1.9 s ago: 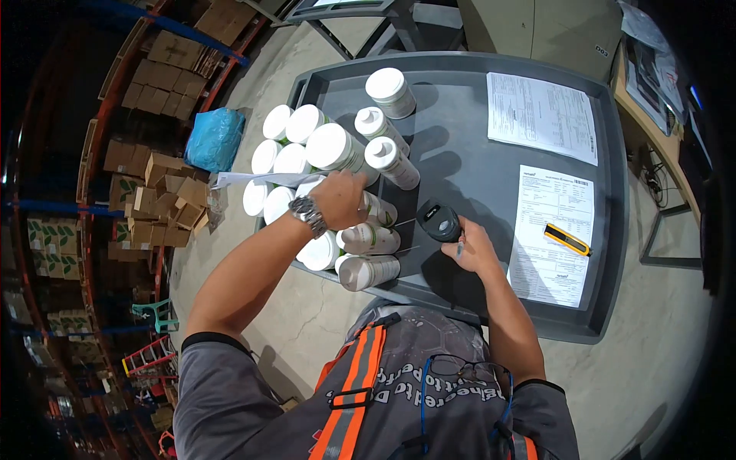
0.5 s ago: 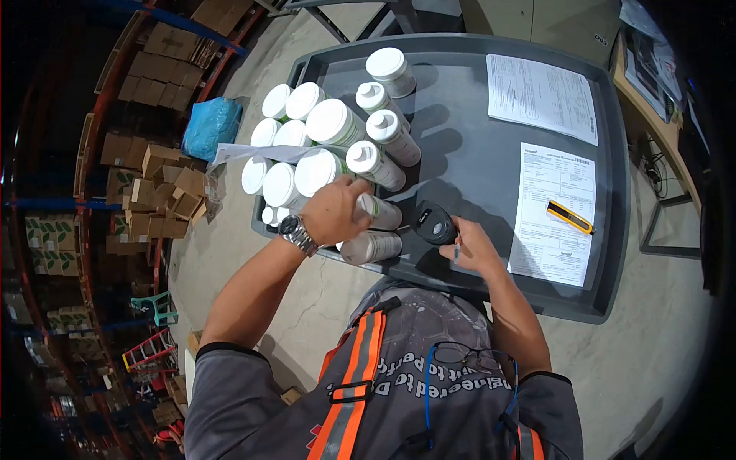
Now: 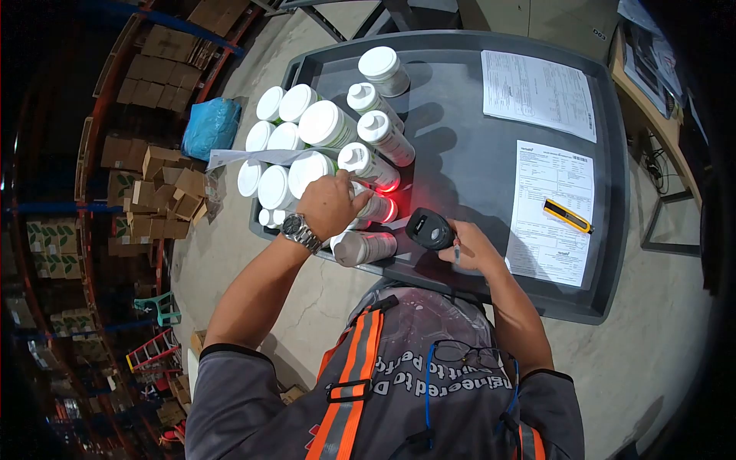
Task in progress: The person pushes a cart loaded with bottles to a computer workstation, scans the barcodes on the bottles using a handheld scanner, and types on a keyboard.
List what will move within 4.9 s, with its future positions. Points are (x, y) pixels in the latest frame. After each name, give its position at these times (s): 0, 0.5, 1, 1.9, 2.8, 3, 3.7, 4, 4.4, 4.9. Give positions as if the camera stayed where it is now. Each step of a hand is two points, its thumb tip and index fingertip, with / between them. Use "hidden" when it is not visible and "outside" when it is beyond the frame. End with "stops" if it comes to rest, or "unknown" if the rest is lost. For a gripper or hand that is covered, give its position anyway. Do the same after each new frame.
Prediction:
black handheld barcode scanner: (430, 230) (433, 241) (429, 252) (437, 271) (356, 323) (366, 322) (390, 315) (385, 300) (387, 295) (394, 290)
tall white bottle with narrow cap: (375, 206) (361, 202) stops
tall white bottle with narrow cap: (365, 247) (370, 246) (371, 243) (388, 228) stops
short white tub with green label: (313, 226) (313, 226) (313, 226) (312, 226) (297, 238) (298, 238) (304, 238) (319, 228) (313, 226) (313, 226)
left hand: (368, 195)/(344, 187) (352, 268)/(367, 241) (351, 261)/(370, 244) (320, 242)/(303, 211) (264, 230)/(299, 255) (282, 255)/(284, 243) (297, 262)/(274, 222) (322, 253)/(322, 228) (337, 255)/(334, 234) (335, 257)/(327, 236)
right hand: (443, 254)/(447, 239) (452, 262)/(451, 244) (445, 272)/(441, 252) (443, 295)/(443, 274) (356, 345)/(362, 326) (366, 346)/(374, 327) (393, 341)/(397, 317) (388, 326)/(395, 304) (389, 321)/(398, 302) (399, 318)/(402, 289)

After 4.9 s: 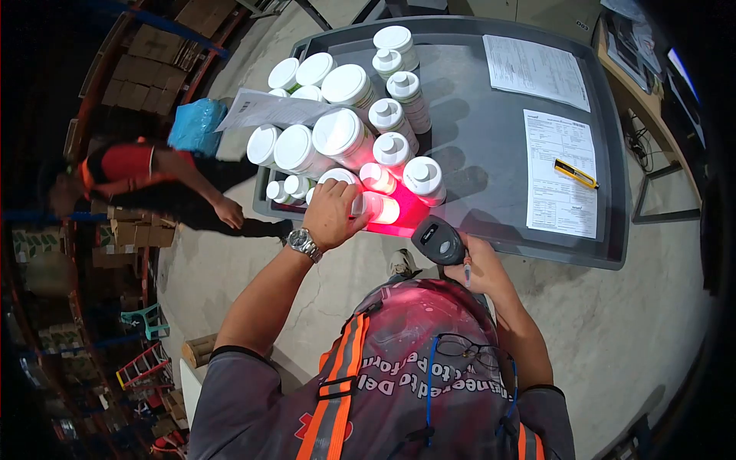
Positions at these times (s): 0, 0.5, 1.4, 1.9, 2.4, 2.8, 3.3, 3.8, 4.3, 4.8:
black handheld barcode scanner: (438, 242) (443, 238) (443, 239) (429, 244) (429, 242) (417, 231) (410, 226) (416, 226) (411, 252) (312, 245)
small white pill bottle: (377, 178) (377, 178) (380, 180) (371, 181) (361, 182) (355, 183) (357, 182) (356, 180) (366, 179) (366, 179)
left hand: (368, 214)/(359, 193) (371, 210)/(366, 187) (366, 190)/(380, 172) (370, 190)/(381, 171) (343, 201)/(346, 180) (328, 210)/(327, 191) (323, 211)/(330, 200) (329, 202)/(337, 188) (293, 188)/(301, 180) (286, 198)/(287, 179)
right hand: (448, 270)/(445, 241) (452, 265)/(448, 241) (450, 269)/(453, 246) (440, 273)/(445, 256) (432, 272)/(441, 254) (425, 260)/(425, 238) (418, 256)/(417, 232) (422, 256)/(421, 232) (411, 276)/(411, 256) (308, 269)/(314, 251)

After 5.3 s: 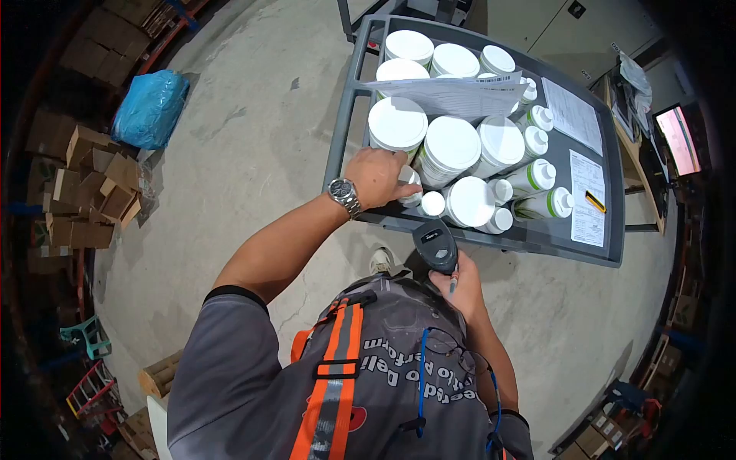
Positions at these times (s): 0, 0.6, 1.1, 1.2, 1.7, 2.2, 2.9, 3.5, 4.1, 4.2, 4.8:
black handheld barcode scanner: (436, 246) (436, 245) (412, 248) (412, 249) (421, 243) (439, 251) (543, 253) (577, 251) stops
printed paper sheet: (451, 95) (451, 95) (451, 95) (451, 95) (451, 95) (451, 95) (564, 12) (549, 54) (529, 108) (522, 137) (496, 156)
left hand: (415, 190)/(397, 169) (414, 190)/(394, 168) (379, 195)/(389, 173) (382, 192)/(393, 169) (374, 183)/(377, 160) (408, 178)/(414, 153) outside (556, 70)/(557, 60) (547, 156)/(536, 142) (543, 185)/(532, 168) (520, 203)/(504, 193)
right hand: (434, 273)/(438, 254) (432, 274)/(437, 256) (415, 277)/(419, 259) (415, 276)/(420, 258) (418, 270)/(426, 250) (438, 279)/(443, 259) (539, 279)/(543, 255) (572, 271)/(574, 254) stops

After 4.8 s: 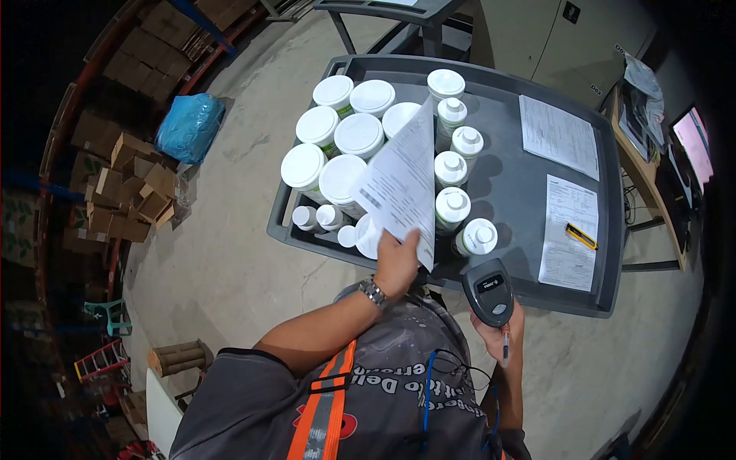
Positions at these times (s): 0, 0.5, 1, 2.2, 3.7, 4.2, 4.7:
black handheld barcode scanner: (489, 292) (492, 294) (408, 280) (420, 283) (462, 114) (473, 104) (502, 294)
printed paper sheet: (403, 184) (425, 193) stops
large white canister with green label: (401, 121) (401, 121) (401, 121) (405, 128) (349, 100) (347, 65) (403, 101)
left hand: (420, 232)/(412, 222) (422, 251)/(437, 222) (386, 185)/(436, 140) (422, 143)/(422, 107) (326, 135)/(342, 143) (348, 109)/(381, 74) (427, 106)/(435, 73)
right hand: (471, 316)/(481, 296) (476, 318)/(486, 297) (404, 312)/(414, 288) (390, 299)/(411, 285) (471, 158)/(475, 155) (473, 155)/(479, 148) (473, 321)/(494, 292)

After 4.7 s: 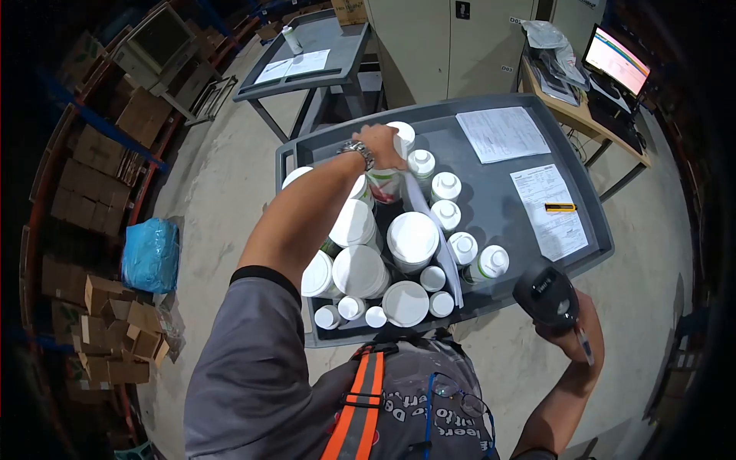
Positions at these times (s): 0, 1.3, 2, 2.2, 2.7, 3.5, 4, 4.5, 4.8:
black handheld barcode scanner: (547, 298) (386, 195) (363, 230) (325, 223) (335, 217) (359, 268) (296, 193) (300, 193) (364, 267)
large white canister with green label: (385, 175) (393, 191) stops
large white canister with green label: hidden (320, 140) (351, 170) stops
large white canister with green label: (296, 178) (296, 178) (293, 178) (273, 161) (285, 169) (311, 184) stops
large white canister with green label: (304, 228) (304, 228) (304, 228) (304, 228) (304, 228) (267, 227) (244, 252) (260, 244) (298, 225)
left hand: (399, 168)/(390, 132) (320, 136)/(331, 90) (300, 163)/(286, 145) (274, 128)/(264, 132) (294, 143)/(277, 133) (250, 253)/(258, 216) (238, 288)/(252, 292) (251, 267)/(264, 251) (300, 241)/(300, 198)
right hand: (538, 329)/(540, 300) (392, 229)/(406, 212) (371, 261)/(378, 238) (334, 254)/(343, 231) (340, 250)/(351, 223) (365, 298)/(368, 270) (314, 218)/(317, 214) (313, 218)/(321, 213) (369, 305)/(370, 288)

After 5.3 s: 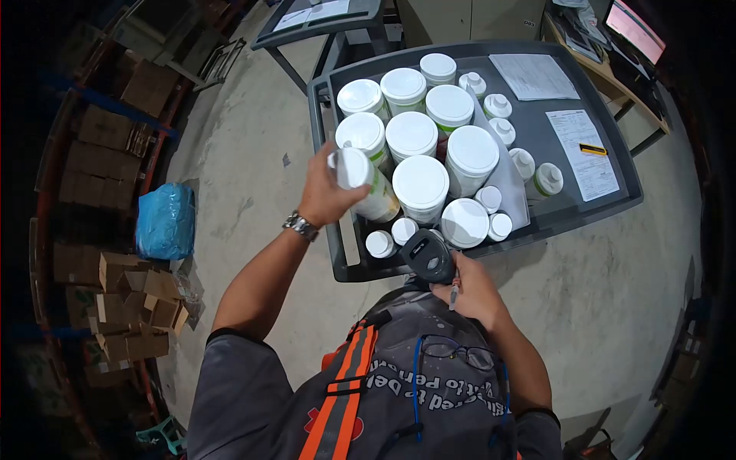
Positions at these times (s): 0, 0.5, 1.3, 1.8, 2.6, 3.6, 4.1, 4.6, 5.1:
black handheld barcode scanner: (429, 256) (428, 266) (556, 308) (511, 260) (498, 234) (532, 240) (526, 218) (483, 174) (595, 177)
large white canister with green label: (366, 185) (353, 191) (377, 196) (365, 193) stops
large white canister with green label: (421, 187) (421, 187) (421, 187) (424, 188) (434, 188) (412, 203) stops
left hand: (365, 190)/(329, 142) (338, 180)/(302, 144) (381, 199)/(355, 171) (429, 197)/(409, 141) (418, 203)/(436, 167) (416, 169)/(402, 146) (409, 135)/(390, 105) (402, 114)/(389, 75) (401, 158)/(401, 126)
right hand: (437, 290)/(441, 265) (434, 298)/(447, 276) (548, 327)/(550, 316) (519, 286)/(517, 264) (504, 258)/(497, 243) (541, 275)/(529, 255) (535, 254)/(527, 228) (506, 202)/(497, 184) (600, 210)/(596, 181)

